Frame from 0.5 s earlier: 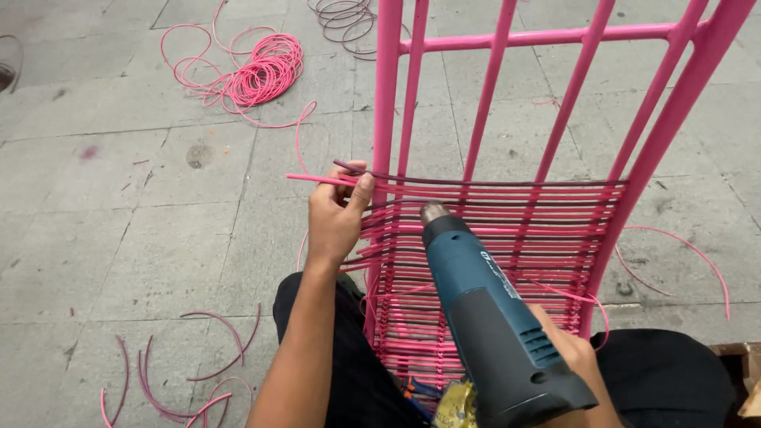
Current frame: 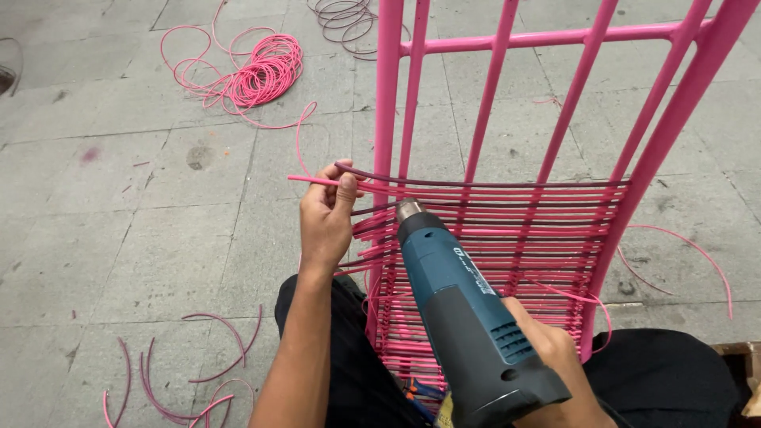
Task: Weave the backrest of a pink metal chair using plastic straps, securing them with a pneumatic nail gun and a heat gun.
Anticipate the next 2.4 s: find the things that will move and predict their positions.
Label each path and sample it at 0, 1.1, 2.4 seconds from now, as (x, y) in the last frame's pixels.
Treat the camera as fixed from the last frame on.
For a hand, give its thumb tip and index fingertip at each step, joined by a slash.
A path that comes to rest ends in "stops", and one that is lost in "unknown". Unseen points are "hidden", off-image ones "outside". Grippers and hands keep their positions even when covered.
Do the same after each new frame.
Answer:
blue and black heat gun: (466, 311) (488, 313) (574, 339)
left hand: (350, 175)/(351, 163) (387, 183)/(355, 155) (328, 182)/(329, 167)
right hand: (490, 354)/(491, 317) (518, 353)/(514, 313) (598, 393)/(608, 371)

